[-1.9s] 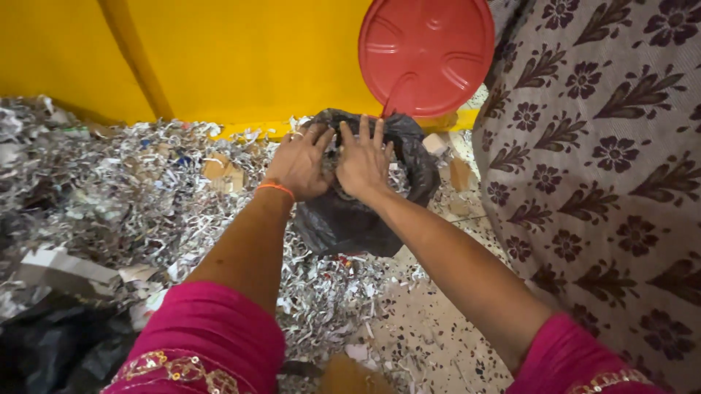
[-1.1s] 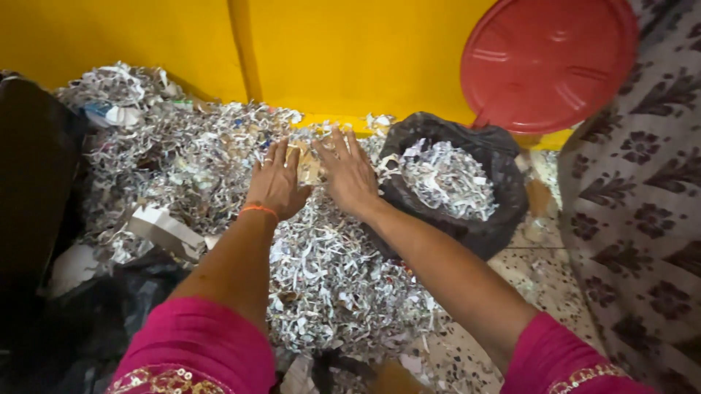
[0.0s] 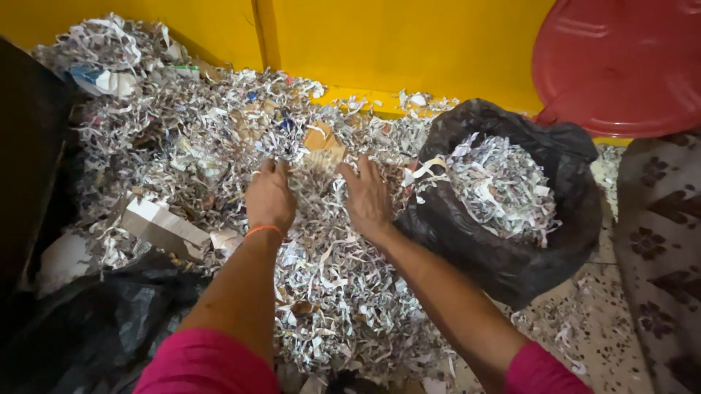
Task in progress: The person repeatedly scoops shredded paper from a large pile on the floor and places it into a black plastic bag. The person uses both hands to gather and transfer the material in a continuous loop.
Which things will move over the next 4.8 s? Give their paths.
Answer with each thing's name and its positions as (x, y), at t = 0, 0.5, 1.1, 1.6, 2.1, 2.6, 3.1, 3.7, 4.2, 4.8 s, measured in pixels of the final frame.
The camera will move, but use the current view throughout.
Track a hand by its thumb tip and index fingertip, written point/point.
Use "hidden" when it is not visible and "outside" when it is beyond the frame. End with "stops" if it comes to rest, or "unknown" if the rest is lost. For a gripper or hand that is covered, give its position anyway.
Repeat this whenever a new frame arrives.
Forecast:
bunch of shredded paper: (318, 186) (311, 115) outside outside (614, 124) (497, 180) (480, 179) (483, 178) hidden hidden
left hand: (286, 193)/(285, 176) (270, 123)/(274, 99) outside outside (549, 128)/(579, 90) (481, 223)/(482, 157) (455, 210)/(453, 192) (459, 198)/(457, 177) (472, 176)/(479, 118) (369, 167)/(357, 123)
right hand: (359, 190)/(340, 170) (360, 132)/(341, 108) outside outside (664, 139)/(679, 96) (487, 226)/(489, 169) (470, 224)/(479, 179) (467, 223)/(470, 172) (486, 191)/(525, 136) (388, 175)/(402, 121)

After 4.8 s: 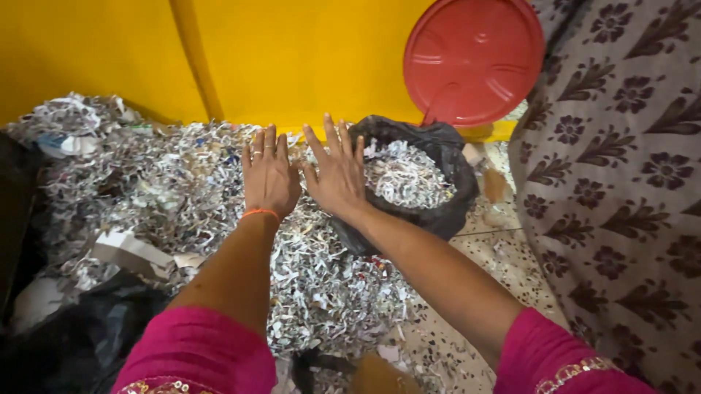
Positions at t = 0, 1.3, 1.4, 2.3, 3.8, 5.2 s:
bunch of shredded paper: hidden (281, 220) (280, 221) (249, 177) outside (401, 174)
left hand: (295, 165)/(280, 135) (270, 232)/(265, 217) (272, 232)/(266, 217) (225, 186)/(214, 164) outside (387, 203)/(386, 188)
right hand: (305, 167)/(307, 126) (298, 224)/(287, 206) (300, 216)/(281, 204) (284, 178)/(265, 164) outside (392, 206)/(389, 176)

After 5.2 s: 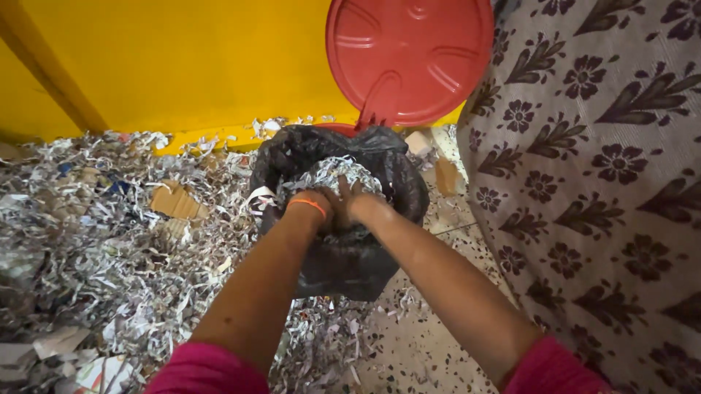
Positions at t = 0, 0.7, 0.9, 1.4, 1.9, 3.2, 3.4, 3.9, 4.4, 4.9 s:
bunch of shredded paper: (337, 184) (328, 167) hidden hidden hidden hidden hidden hidden hidden hidden
bunch of shredded paper: hidden hidden hidden hidden (235, 312) (182, 237) (181, 242) (167, 226) (181, 242) (153, 200)
left hand: (326, 219)/(324, 201) (317, 198)/(317, 173) (304, 191)/(295, 158) (222, 319)/(206, 299) (211, 338)/(220, 306) (154, 234)/(145, 226) (156, 244)/(154, 242) (116, 230)/(115, 214) (155, 265)/(154, 254) (103, 216)/(105, 199)
right hand: (331, 223)/(325, 188) (329, 197)/(328, 165) (313, 180)/(312, 142) (211, 261)/(204, 254) (265, 339)/(264, 325) (201, 233)/(184, 215) (198, 247)/(179, 221) (213, 216)/(201, 195) (211, 235)/(180, 221) (203, 192)/(181, 166)

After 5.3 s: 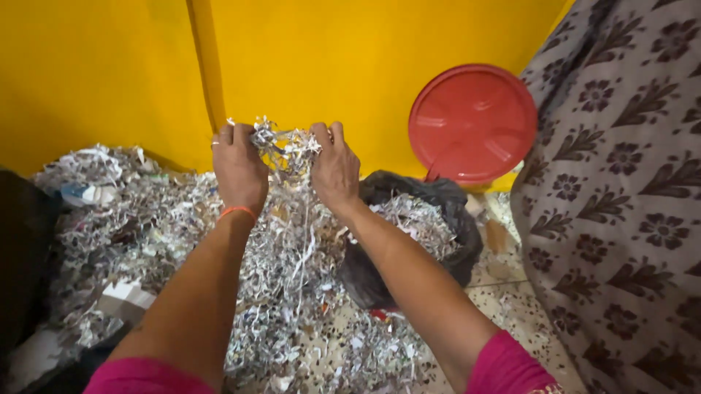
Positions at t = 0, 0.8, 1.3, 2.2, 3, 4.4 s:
bunch of shredded paper: (287, 151) outside (460, 29) (415, 218) (408, 227) hidden
left hand: (248, 147)/(250, 132) outside (414, 7)/outside (413, 247)/(411, 208) (395, 252)/(392, 239) (286, 228)/(275, 192)
right hand: (323, 157)/(316, 128) outside (517, 36)/outside (428, 218)/(433, 194) (411, 259)/(404, 225) (312, 219)/(306, 190)

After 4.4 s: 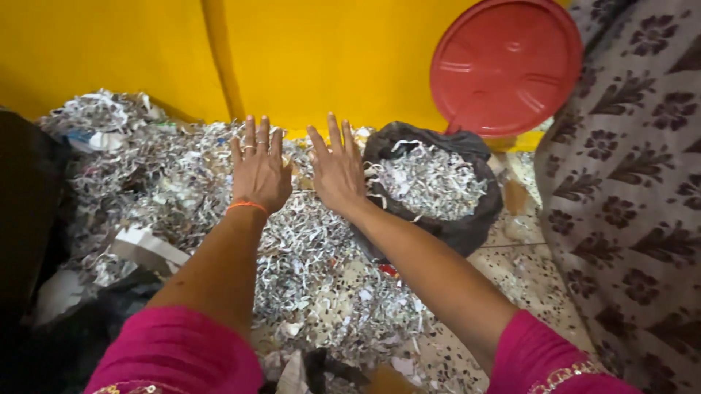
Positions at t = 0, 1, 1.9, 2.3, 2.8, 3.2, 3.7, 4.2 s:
bunch of shredded paper: hidden (283, 215) (255, 112) (287, 20) outside (462, 57) (438, 170) (423, 175)
left hand: (289, 169)/(277, 129) (260, 218)/(263, 213) (230, 122)/(228, 108) (252, 34)/(254, 10) (365, 12)/outside (426, 76)/(431, 59) (427, 193)/(430, 151) (411, 216)/(411, 186)
right hand: (317, 160)/(311, 127) (311, 211)/(293, 200) (297, 121)/(279, 104) (336, 31)/(329, 14) (452, 1)/outside (500, 59)/(504, 38) (449, 162)/(458, 138) (418, 208)/(417, 177)

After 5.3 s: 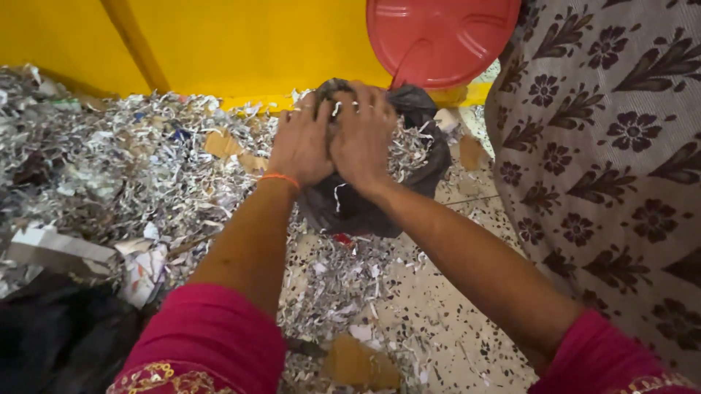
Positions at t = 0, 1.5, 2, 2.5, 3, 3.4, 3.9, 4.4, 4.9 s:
bunch of shredded paper: hidden (254, 229) (253, 234) (224, 173) (187, 51) outside outside (384, 67) (376, 137)
left hand: (334, 146)/(327, 104) (255, 256)/(247, 211) (232, 248)/(239, 238) (193, 169)/(205, 157) (128, 58)/(145, 37) outside outside (344, 64)/(355, 49) (367, 173)/(368, 122)
right hand: (338, 123)/(337, 94) (261, 258)/(262, 212) (269, 243)/(264, 232) (262, 171)/(245, 157) (242, 71)/(211, 43) outside outside (414, 74)/(403, 45) (372, 169)/(374, 125)

